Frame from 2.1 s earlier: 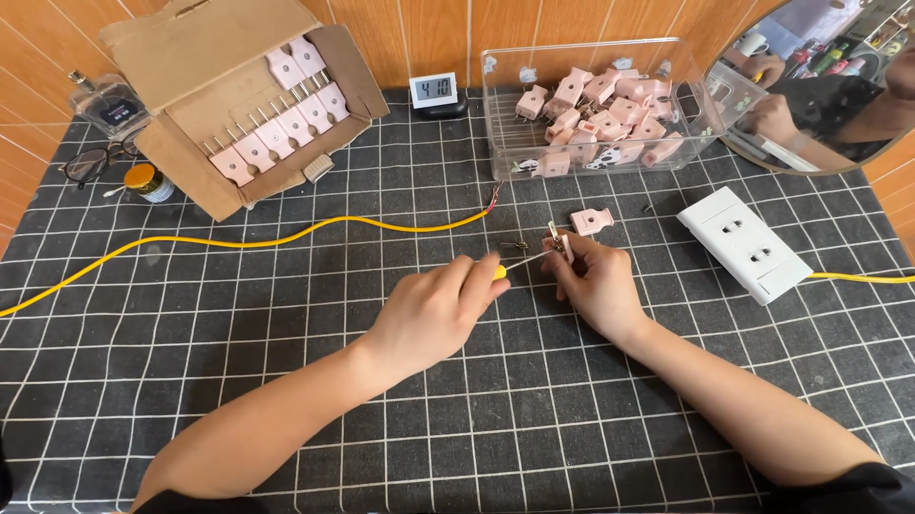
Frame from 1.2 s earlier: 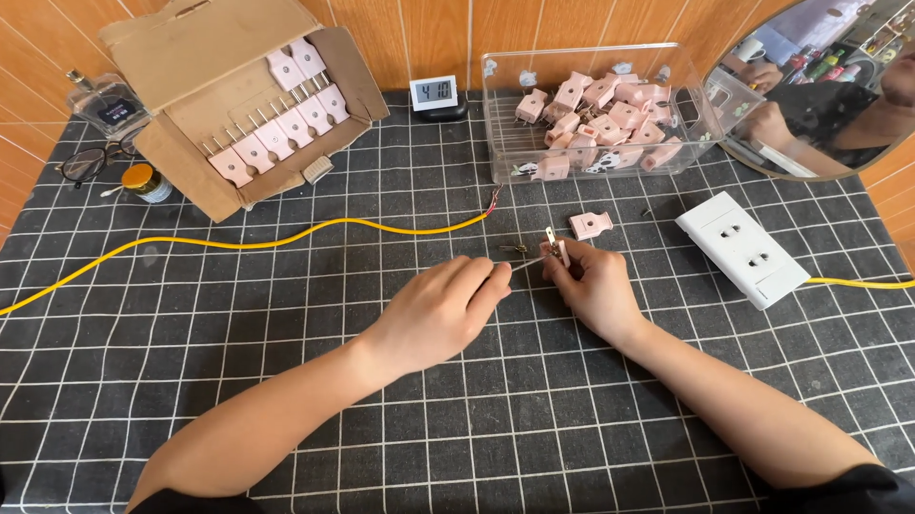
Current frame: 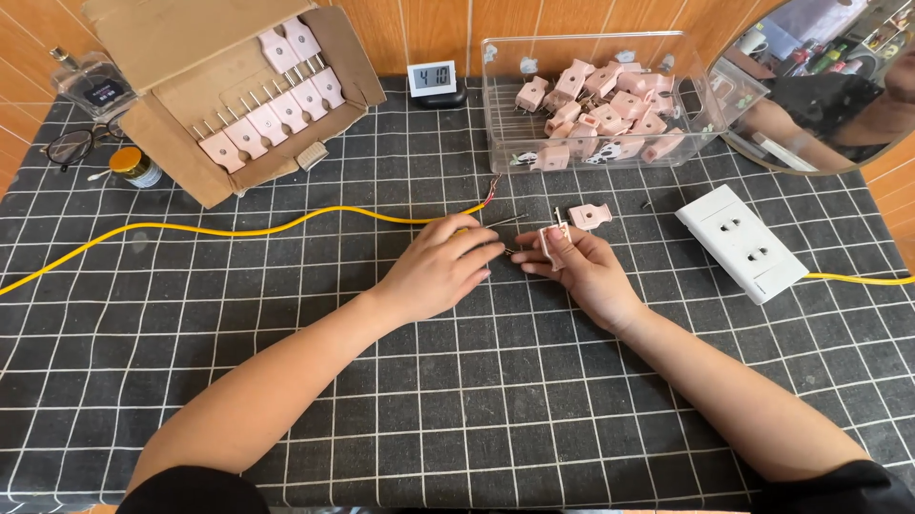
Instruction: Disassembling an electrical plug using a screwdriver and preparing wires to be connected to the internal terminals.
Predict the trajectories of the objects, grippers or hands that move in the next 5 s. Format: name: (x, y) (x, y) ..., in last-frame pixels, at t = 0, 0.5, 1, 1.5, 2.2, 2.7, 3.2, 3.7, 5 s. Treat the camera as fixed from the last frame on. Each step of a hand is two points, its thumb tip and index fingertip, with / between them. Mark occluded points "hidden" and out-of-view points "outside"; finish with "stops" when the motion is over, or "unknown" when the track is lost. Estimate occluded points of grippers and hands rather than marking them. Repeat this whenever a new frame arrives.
yellow-handled screwdriver: (486, 226) (486, 226) (486, 226) (486, 226) (476, 228) (462, 184) (488, 243) stops
pink plug body: (555, 244) (554, 246) (528, 285) (523, 295) (562, 239) (568, 231) (566, 234) (560, 237) (558, 238)
metal plug prong: (508, 251) (499, 253) (519, 262) (514, 280) hidden hidden hidden hidden hidden
left hand: (486, 267)/(496, 250) (482, 267)/(488, 264) (493, 271)/(513, 276) (492, 277)/(503, 286) (453, 255)/(472, 224) (454, 214)/(453, 180) (478, 249)/(482, 237) (472, 240)/(471, 255) (462, 228)/(467, 251)
right hand: (551, 225)/(531, 247) (544, 228)/(531, 250) (530, 270)/(512, 294) (517, 291)/(513, 313) (552, 229)/(541, 248) (558, 224)/(547, 242) (552, 230)/(545, 248) (544, 236)/(542, 255) (545, 239)/(540, 258)

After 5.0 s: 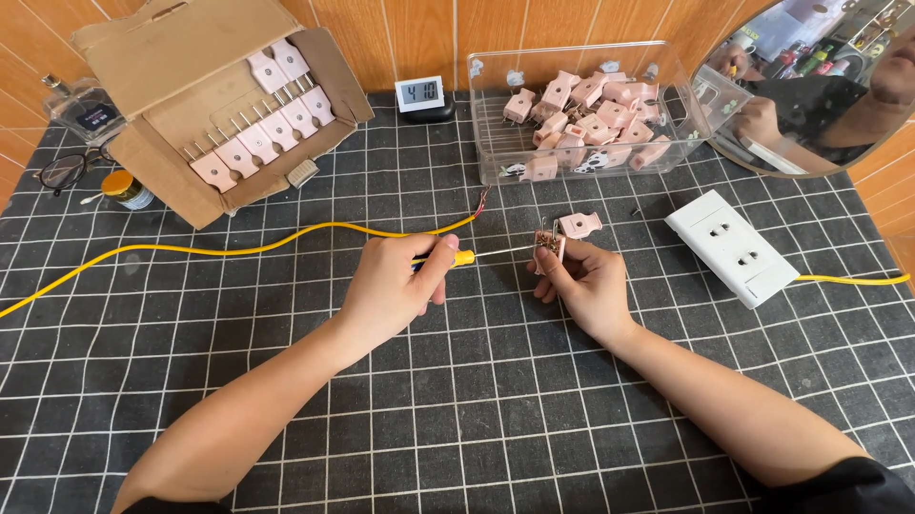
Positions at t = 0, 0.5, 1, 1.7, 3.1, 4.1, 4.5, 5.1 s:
yellow-handled screwdriver: (470, 257) (469, 257) (481, 271) (481, 265) (450, 253) stops
pink plug body: (549, 248) (548, 248) (546, 251) (546, 253) (557, 248) (549, 253) (525, 273) (521, 286)
pink plug cover: (579, 226) (579, 226) (579, 226) (579, 226) (523, 247) (492, 290) (508, 286) (508, 286)
left hand: (451, 242)/(458, 264) (450, 242)/(456, 269) (478, 286)/(484, 264) (474, 279)/(482, 265) (467, 272)/(480, 260) (492, 312)/(501, 284) (504, 311)/(517, 280) (509, 316)/(520, 288)
right hand: (536, 249)/(532, 268) (535, 249)/(530, 268) (536, 254)/(532, 265) (535, 255)/(530, 261) (550, 262)/(556, 273) (544, 247)/(528, 249) (528, 276)/(504, 253) (515, 306)/(496, 269)

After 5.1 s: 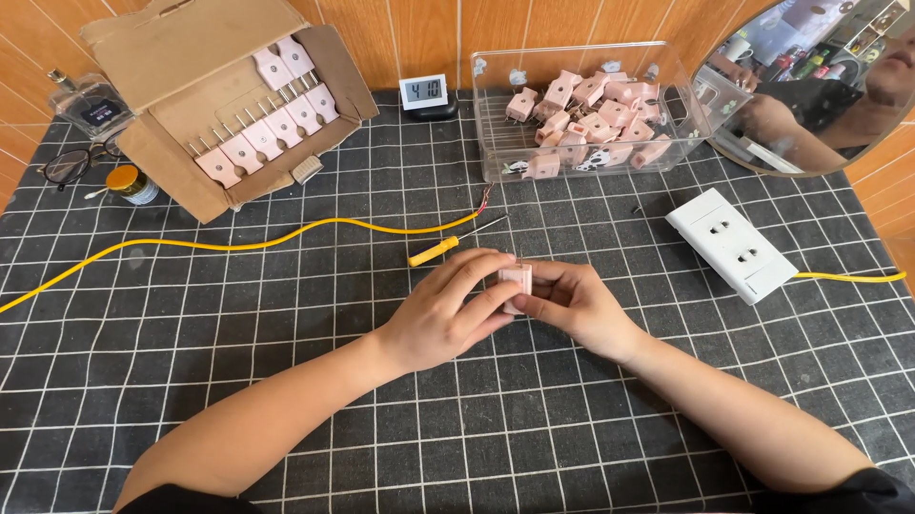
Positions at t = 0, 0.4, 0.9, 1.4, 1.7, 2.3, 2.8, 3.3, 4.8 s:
pink plug body: (523, 283) (605, 208) (522, 274) (565, 243) (565, 244) (566, 249) (559, 254) (535, 268) (473, 245)
pink plug cover: (510, 283) (602, 211) (518, 276) (562, 245) (562, 245) (563, 250) (557, 256) (532, 270) (469, 248)
left hand: (511, 312)/(523, 285) (505, 306)/(516, 272) (490, 288)/(503, 265) (521, 372)/(538, 318) (512, 325)/(519, 279) (496, 299)/(501, 283) (503, 317)/(512, 297) (507, 327)/(503, 321) (474, 251)/(473, 239)
right hand: (517, 303)/(498, 266) (595, 219)/(610, 215) (517, 281)/(521, 261) (561, 231)/(538, 232) (566, 232)/(545, 231) (562, 239)/(546, 241) (555, 244)/(540, 250) (524, 265)/(515, 252) (505, 303)/(502, 273)

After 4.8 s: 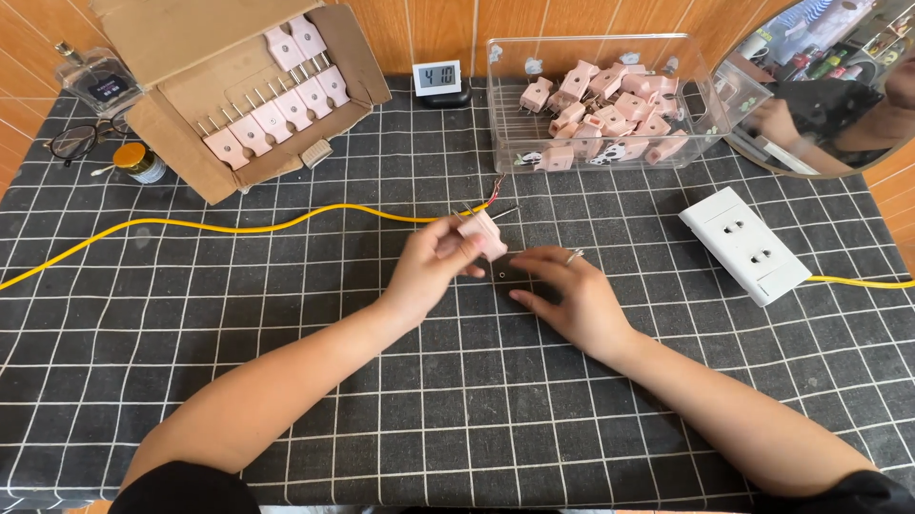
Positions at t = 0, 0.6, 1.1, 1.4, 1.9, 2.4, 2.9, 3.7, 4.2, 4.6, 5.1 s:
yellow-handled screwdriver: (502, 214) (502, 214) (502, 214) (502, 214) (467, 230) (467, 207) (492, 244) (496, 255) (501, 268) (508, 278) (497, 261)
pink plug body: (485, 234) (505, 265) (518, 284) (516, 279) (539, 250) (553, 235) (556, 231) (554, 230) (552, 229) (551, 230) (541, 234)
pink plug cover: (480, 237) (501, 266) (514, 285) (510, 280) (539, 251) (553, 236) (556, 232) (552, 232) (550, 231) (548, 231) (537, 236)
left hand: (485, 240)/(484, 228) (506, 270)/(504, 250) (521, 296)/(520, 266) (519, 291)/(517, 261) (469, 252)/(471, 222) (437, 216)/(462, 193) (481, 255)/(493, 232) (488, 262)/(493, 252) (498, 279)/(499, 267) (504, 298)/(504, 281) (491, 280)/(497, 265)
right hand: (515, 294)/(513, 264) (527, 270)/(527, 268) (524, 273)/(511, 282) (534, 267)/(508, 275) (533, 269)/(529, 254) (550, 249)/(548, 235) (553, 242)/(551, 230) (551, 244)/(551, 232) (546, 245)/(551, 234) (543, 246)/(548, 235) (536, 253)/(545, 240)

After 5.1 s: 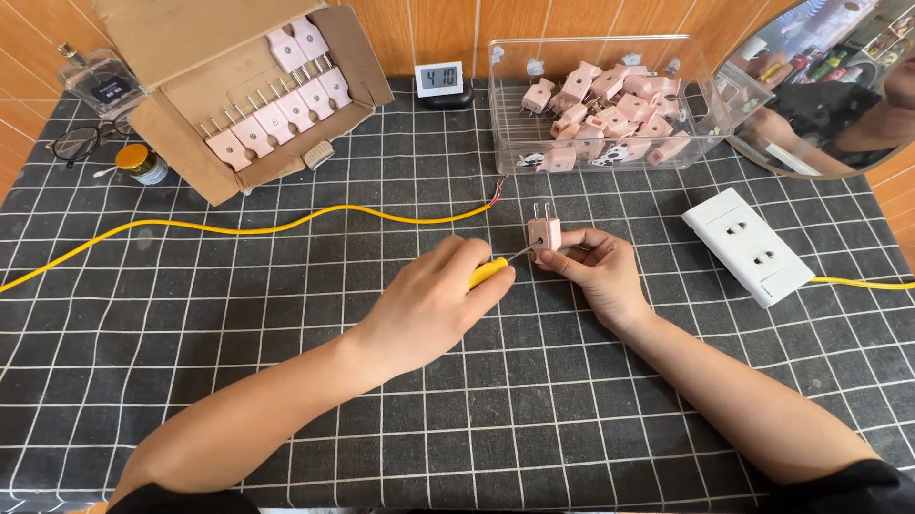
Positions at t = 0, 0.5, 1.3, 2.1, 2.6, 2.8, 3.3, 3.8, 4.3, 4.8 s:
yellow-handled screwdriver: (500, 264) (502, 255) (491, 249) (489, 251) (497, 253) (489, 249) (488, 243) (489, 254) (495, 260) (489, 251)
pink plug body: (545, 237) (545, 236) (548, 232) (549, 230) (547, 232) (548, 231) (559, 228) (557, 231) (566, 230) (572, 229)
pink plug cover: (540, 238) (539, 237) (544, 233) (544, 231) (543, 234) (544, 232) (557, 229) (555, 234) (561, 232) (566, 230)
left hand: (494, 284)/(500, 268) (489, 271)/(490, 259) (487, 264)/(486, 245) (486, 260)/(483, 238) (496, 261)/(499, 246) (484, 265)/(489, 246) (482, 254)/(488, 234) (485, 253)/(486, 247) (487, 273)/(500, 247) (484, 248)/(501, 237)
right hand: (540, 256)/(548, 243) (538, 255)/(546, 242) (544, 248)/(550, 238) (546, 245)/(551, 237) (545, 247)/(550, 238) (546, 246)/(550, 237) (551, 244)/(553, 230) (550, 249)/(550, 233) (551, 254)/(567, 240) (560, 255)/(582, 237)

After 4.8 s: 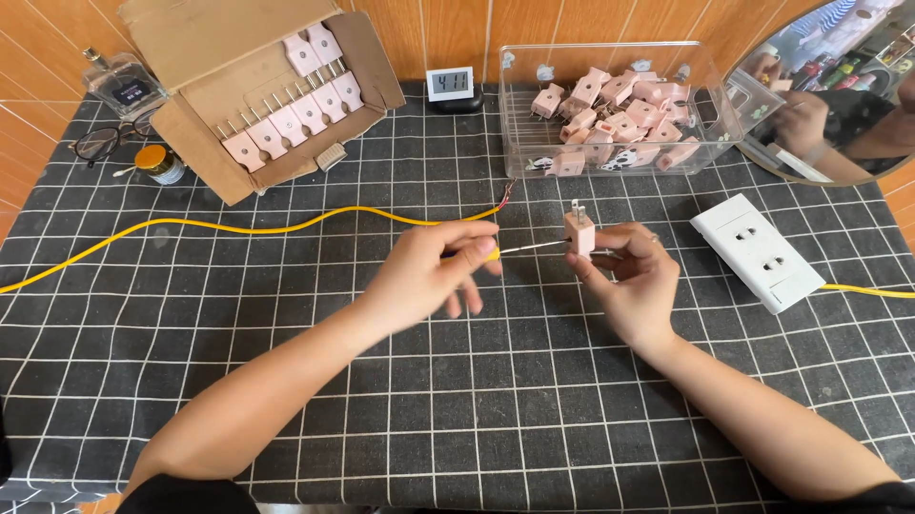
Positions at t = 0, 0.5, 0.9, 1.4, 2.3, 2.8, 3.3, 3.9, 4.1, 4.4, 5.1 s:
yellow-handled screwdriver: (496, 254) (500, 269) (507, 271) (503, 262) (484, 271) stops
pink plug body: (579, 233) (583, 237) (577, 248) (562, 241) (530, 296) (298, 76) (291, 77) (278, 65) stops
pink plug cover: (573, 234) (577, 239) (572, 250) (558, 244) (530, 299) (298, 78) (291, 77) (278, 65) stops
left hand: (492, 251)/(509, 240) (494, 277)/(514, 258) (498, 282)/(514, 267) (487, 269)/(509, 250) (522, 310)/(525, 281) (318, 88)/(294, 72) (295, 87)/(287, 72) (278, 77)/(270, 70) (276, 84)/(262, 77) (359, 95)/(359, 82) (533, 98)/(566, 108)
right hand: (567, 259)/(589, 241) (575, 263)/(596, 244) (571, 275)/(589, 251) (557, 261)/(565, 251) (524, 320)/(527, 289) (530, 306)/(527, 295) (527, 310)/(524, 303) stops

